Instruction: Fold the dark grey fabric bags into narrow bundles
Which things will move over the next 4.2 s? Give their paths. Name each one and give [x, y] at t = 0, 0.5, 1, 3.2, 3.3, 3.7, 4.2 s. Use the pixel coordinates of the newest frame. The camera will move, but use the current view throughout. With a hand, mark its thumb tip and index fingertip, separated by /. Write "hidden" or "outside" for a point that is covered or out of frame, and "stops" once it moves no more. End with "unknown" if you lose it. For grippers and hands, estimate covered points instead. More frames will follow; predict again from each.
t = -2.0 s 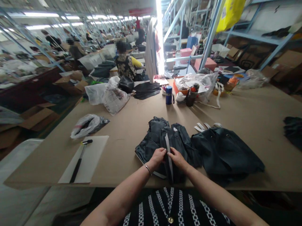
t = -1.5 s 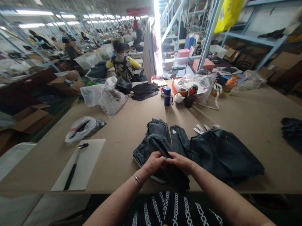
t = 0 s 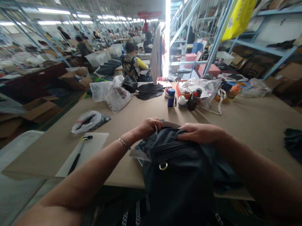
dark grey fabric bag: [176, 173] [174, 159] hidden [212, 142] [212, 142] [212, 142] hidden
dark grey fabric bag: [148, 145] [148, 145] [148, 145] [157, 143] [158, 144] [154, 145] hidden
left hand: [158, 131]/[160, 132] [175, 129]/[176, 126] [141, 163]/[139, 165] [139, 133]/[140, 133] [138, 132]/[141, 135] [153, 124]/[154, 124] [166, 140]/[165, 139]
right hand: [174, 142]/[179, 146] [194, 133]/[191, 134] unknown

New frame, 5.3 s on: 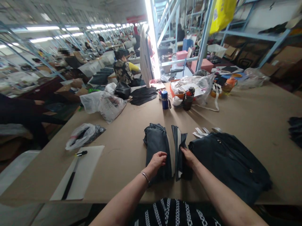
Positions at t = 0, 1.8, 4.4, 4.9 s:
dark grey fabric bag: [181, 153] [150, 156] [175, 148] [207, 154]
left hand: [168, 157]/[167, 155] [156, 139]/[161, 140] unknown
right hand: [179, 147]/[177, 149] [161, 145]/[163, 135] [197, 131]/[189, 133] [221, 142]/[213, 140]

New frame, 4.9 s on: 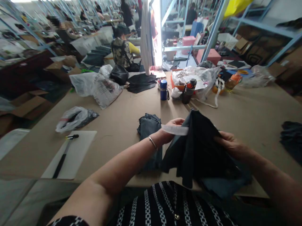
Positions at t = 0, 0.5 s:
dark grey fabric bag: [198, 151] [219, 159]
left hand: [181, 128]/[181, 125] [158, 146]/[160, 144]
right hand: [214, 140]/[207, 137] [187, 143]/[185, 140]

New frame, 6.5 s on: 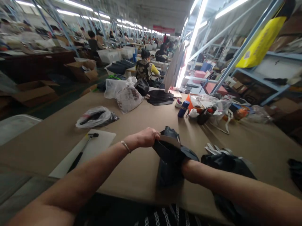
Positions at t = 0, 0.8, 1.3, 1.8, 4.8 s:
dark grey fabric bag: [172, 154] [197, 170] [245, 146] [266, 183] hidden
dark grey fabric bag: hidden hidden [176, 155] [176, 155] [264, 179]
right hand: [180, 174]/[187, 172] [217, 149]/[207, 150] [263, 141]/[255, 142] [285, 174]/[284, 173] [275, 183]/[265, 170]

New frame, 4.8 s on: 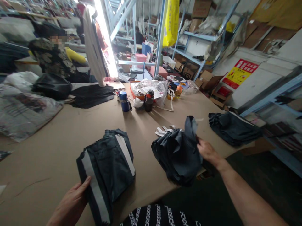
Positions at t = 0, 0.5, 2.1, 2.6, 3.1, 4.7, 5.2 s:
dark grey fabric bag: [185, 149] [178, 154] [178, 154] [178, 154] hidden hidden hidden
dark grey fabric bag: [97, 182] [101, 181] [127, 173] [111, 188] [172, 167] stops
dark grey fabric bag: [120, 157] [120, 157] [120, 157] [120, 157] [120, 157] [93, 183] [73, 189]
left hand: [95, 181]/[95, 178] [101, 172]/[105, 172] [97, 158]/[100, 161] unknown
right hand: [196, 144]/[191, 136] [160, 155]/[160, 155] [141, 179]/[144, 179] [137, 146]/[135, 150] [198, 139]/[199, 135] [96, 179]/[93, 173] [106, 161]/[88, 178]

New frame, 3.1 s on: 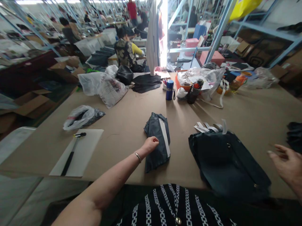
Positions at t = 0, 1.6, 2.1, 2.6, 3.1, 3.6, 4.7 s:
dark grey fabric bag: [158, 141] [146, 146] [142, 143] [153, 144] [163, 151] [234, 159] [226, 167]
dark grey fabric bag: hidden [156, 174] [156, 174] [156, 174] [156, 174] [156, 174] [153, 141]
left hand: [158, 143]/[159, 142] [141, 140]/[144, 134] [122, 148]/[131, 138] [128, 124]/[132, 127] [164, 120]/[165, 120] [163, 136]/[163, 136] [157, 134]/[156, 135]
right hand: [262, 148]/[263, 144] [145, 144]/[144, 139] [158, 133]/[146, 140] [165, 161]/[172, 162] [174, 124]/[174, 122] [262, 143]/[261, 137] [155, 146]/[155, 140]

